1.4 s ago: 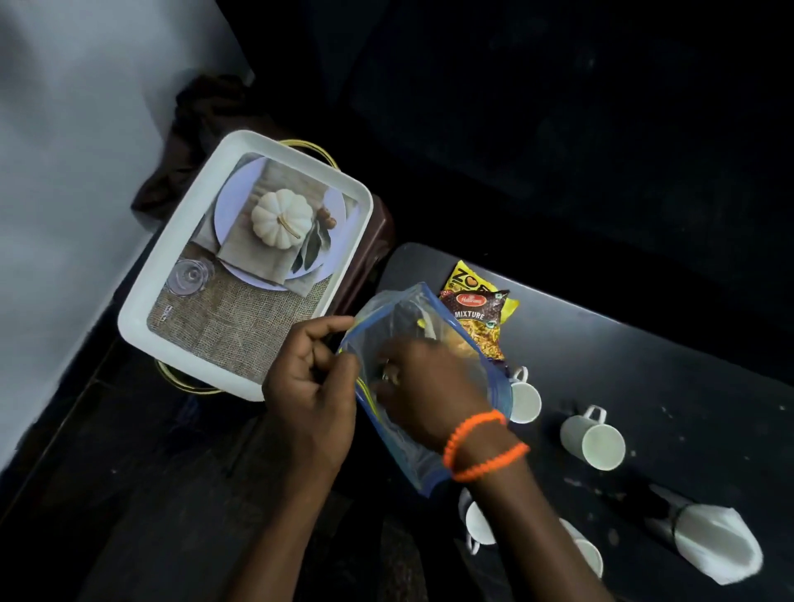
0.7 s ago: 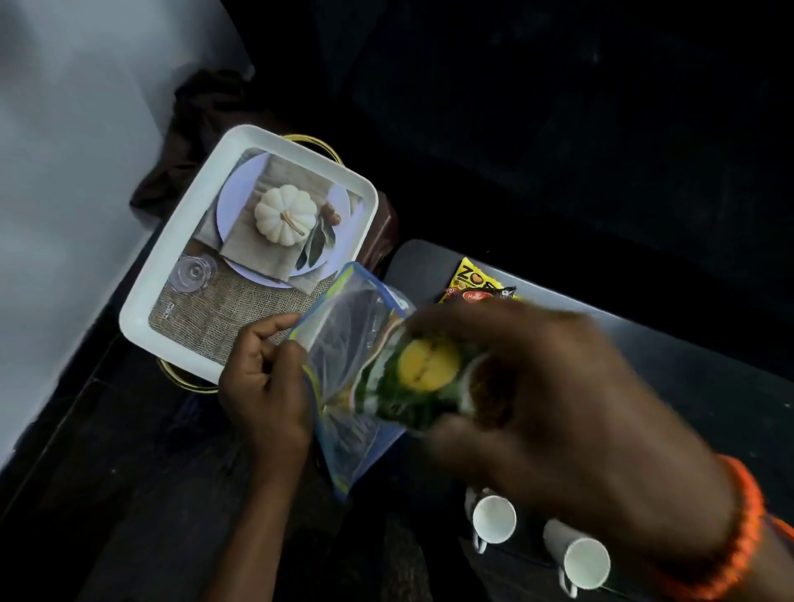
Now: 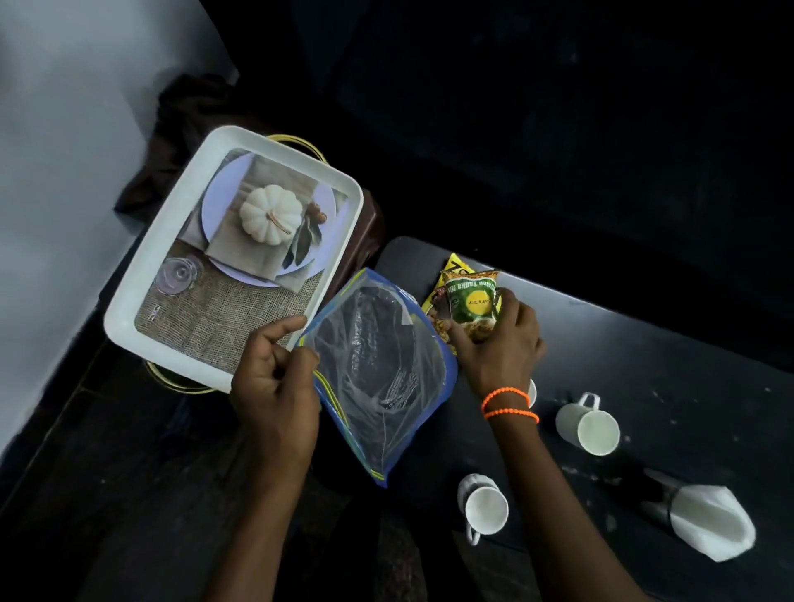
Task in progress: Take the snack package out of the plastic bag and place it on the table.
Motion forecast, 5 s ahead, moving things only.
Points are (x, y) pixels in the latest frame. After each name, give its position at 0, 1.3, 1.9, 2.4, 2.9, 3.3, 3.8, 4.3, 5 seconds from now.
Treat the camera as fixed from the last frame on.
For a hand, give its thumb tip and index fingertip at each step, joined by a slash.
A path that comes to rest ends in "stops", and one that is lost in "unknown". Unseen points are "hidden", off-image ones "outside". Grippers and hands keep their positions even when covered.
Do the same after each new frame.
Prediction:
clear zip bag with blue seal: (378, 369) (427, 340) (542, 370) (650, 437) outside outside outside hidden hidden
green snack packet: (473, 305) (453, 253) stops
brown Mixture snack packet: (440, 315) (440, 315) (440, 315) (440, 315) (440, 315) (440, 315) (440, 315) (440, 315) (464, 309)
left hand: (306, 350)/(308, 318) (443, 335)/(422, 277) (552, 323)/(558, 329) (703, 412)/(686, 392) outside outside outside (663, 346)/(679, 339) (467, 301)/(457, 298)
right hand: (447, 322)/(499, 294) (447, 360)/(436, 356) (527, 400)/(552, 326) (651, 429)/(667, 406) outside outside outside (754, 375)/(790, 360) (477, 306)/(502, 290)

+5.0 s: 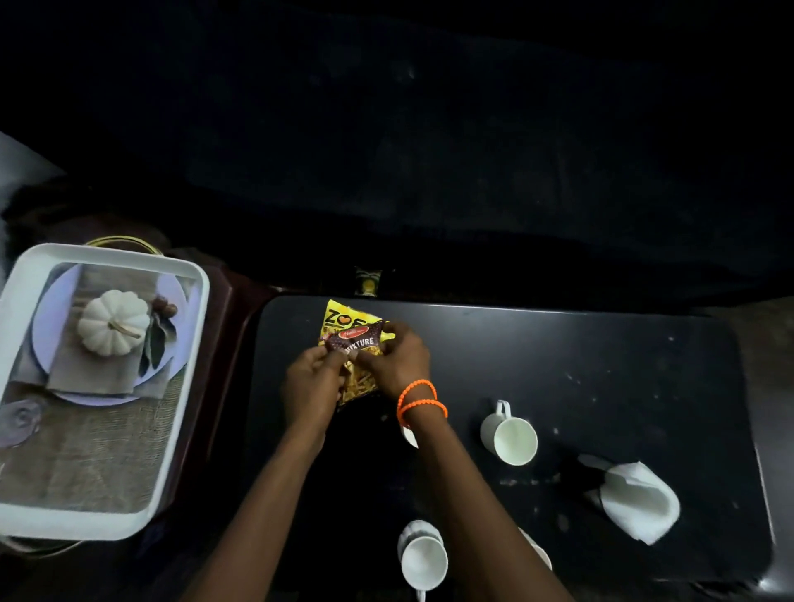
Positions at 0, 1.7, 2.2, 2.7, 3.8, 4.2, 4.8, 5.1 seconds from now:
green snack packet: (368, 282) (368, 282) hidden hidden (536, 331) (533, 353) (528, 359) (547, 352)
brown Mixture snack packet: (356, 353) (448, 349) (448, 349) (448, 349) (448, 349) (455, 356) (466, 352) (459, 353)
yellow Zoff soya chunks packet: (349, 325) (349, 325) (349, 325) (349, 325) (349, 325) (349, 325) (349, 325) (363, 350)
left hand: (341, 351)/(335, 349) (305, 299)/(305, 286) unknown
right hand: (351, 354)/(379, 327) (365, 278)/(361, 276) unknown

